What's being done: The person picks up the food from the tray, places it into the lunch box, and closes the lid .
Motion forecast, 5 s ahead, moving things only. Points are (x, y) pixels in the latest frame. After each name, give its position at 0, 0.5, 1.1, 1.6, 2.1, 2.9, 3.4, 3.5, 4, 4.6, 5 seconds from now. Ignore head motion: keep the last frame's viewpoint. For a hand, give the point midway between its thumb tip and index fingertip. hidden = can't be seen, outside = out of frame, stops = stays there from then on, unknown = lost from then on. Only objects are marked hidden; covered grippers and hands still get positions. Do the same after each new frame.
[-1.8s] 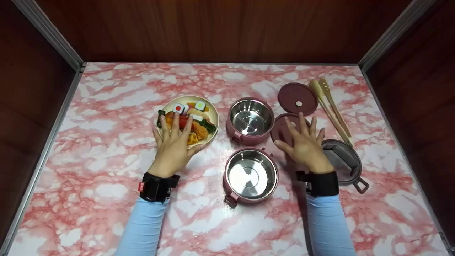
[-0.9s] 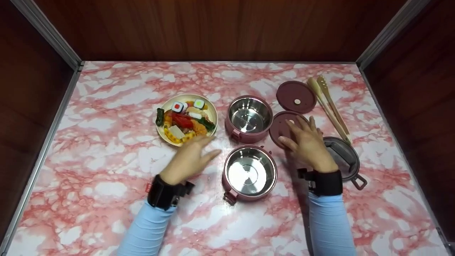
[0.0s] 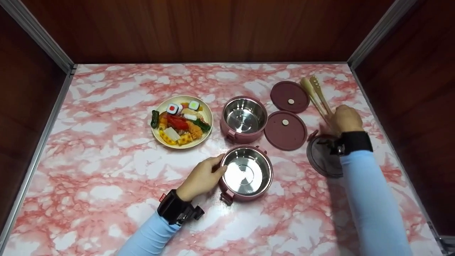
beige serving tongs: (322, 105) (322, 103) (322, 104) (323, 105) (331, 84) (257, 121) (225, 129) (225, 129) (222, 131) stops
right hand: (334, 113) (334, 117) (338, 111) (337, 114) (340, 93) (275, 126) (247, 134) (247, 134) (242, 131) (241, 133) (238, 134)

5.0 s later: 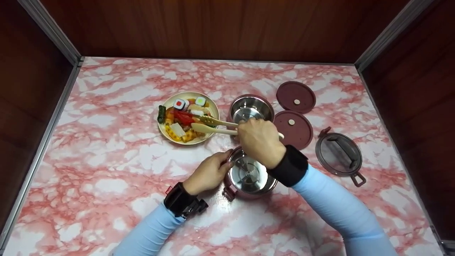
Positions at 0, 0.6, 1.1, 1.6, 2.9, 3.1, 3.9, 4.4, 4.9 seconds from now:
beige serving tongs: (229, 128) (232, 126) (230, 128) (231, 129) (234, 125) (237, 122) (293, 151) (282, 170) (281, 164)
orange fried chicken piece: (200, 125) (200, 125) (200, 125) (203, 125) (204, 121) (206, 118) (252, 140) (243, 164) (242, 161)
left hand: (237, 155) (236, 153) (236, 153) (239, 174) (240, 170) (239, 170) (239, 170) (235, 167) (231, 163)
right hand: (246, 132) (249, 133) (246, 135) (247, 137) (253, 130) (254, 125) (318, 157) (301, 175) (297, 162)

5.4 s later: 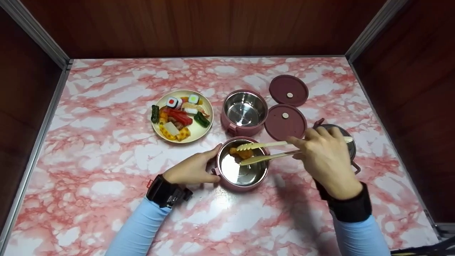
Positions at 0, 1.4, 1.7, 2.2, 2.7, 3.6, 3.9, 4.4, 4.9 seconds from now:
beige serving tongs: (279, 149) (269, 125) (268, 124) (249, 118) (222, 102) (219, 104) (222, 100) (242, 93) (287, 137)
shrimp nigiri sushi: (193, 110) (193, 110) (193, 110) (193, 110) (193, 110) (194, 107) (195, 104) (205, 93) (244, 136)
right hand: (294, 144) (290, 127) (288, 126) (269, 118) (246, 102) (236, 105) (242, 101) (264, 93) (312, 136)

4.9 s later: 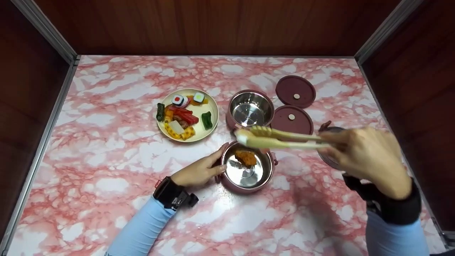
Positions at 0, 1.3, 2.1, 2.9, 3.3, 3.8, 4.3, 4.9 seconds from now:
beige serving tongs: (294, 140) (289, 162) (279, 130) (241, 113) (227, 113) (222, 113) (226, 118) (227, 115)
shrimp nigiri sushi: (250, 137) (241, 177) stops
red crab claw food piece: (188, 117) (188, 117) (188, 117) (188, 117) (188, 117) (191, 121) (197, 122) (198, 118)
right hand: (319, 140) (310, 159) (302, 131) (258, 114) (241, 112) (238, 115) (243, 122) (242, 118)

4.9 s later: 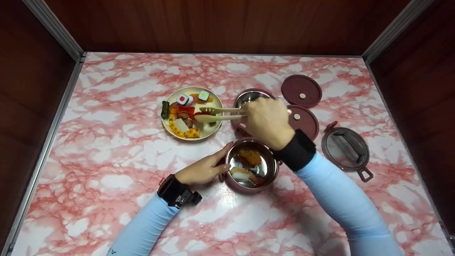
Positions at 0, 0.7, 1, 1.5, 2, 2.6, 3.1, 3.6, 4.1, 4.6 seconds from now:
beige serving tongs: (232, 114) (280, 123) (298, 155) (284, 169) (285, 170) (289, 170) (283, 171) (282, 165) (294, 149) (288, 140)
red crab claw food piece: (203, 117) (231, 116) (249, 147) (241, 161) (241, 163) (245, 165) (242, 164) stops
right hand: (247, 117) (305, 126) (323, 159) (308, 174) (309, 175) (313, 176) (304, 175) (304, 169) (319, 158) (312, 147)

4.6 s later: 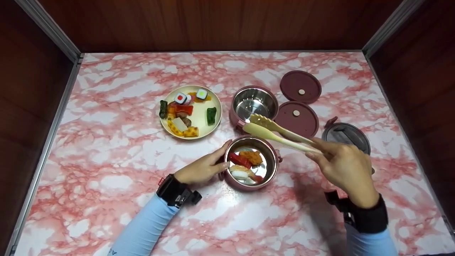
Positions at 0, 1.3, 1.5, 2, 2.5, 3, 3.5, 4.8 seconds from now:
beige serving tongs: (287, 137) (220, 93) (217, 93) (214, 95) (242, 91) (294, 131) (292, 146) (257, 105)
maki roll with red center: (181, 99) (181, 99) (181, 99) (182, 97) (203, 95) (259, 155) (261, 168) (260, 171)
right hand: (311, 143) (237, 93) (230, 92) (229, 95) (262, 89) (315, 125) (315, 139) (276, 101)

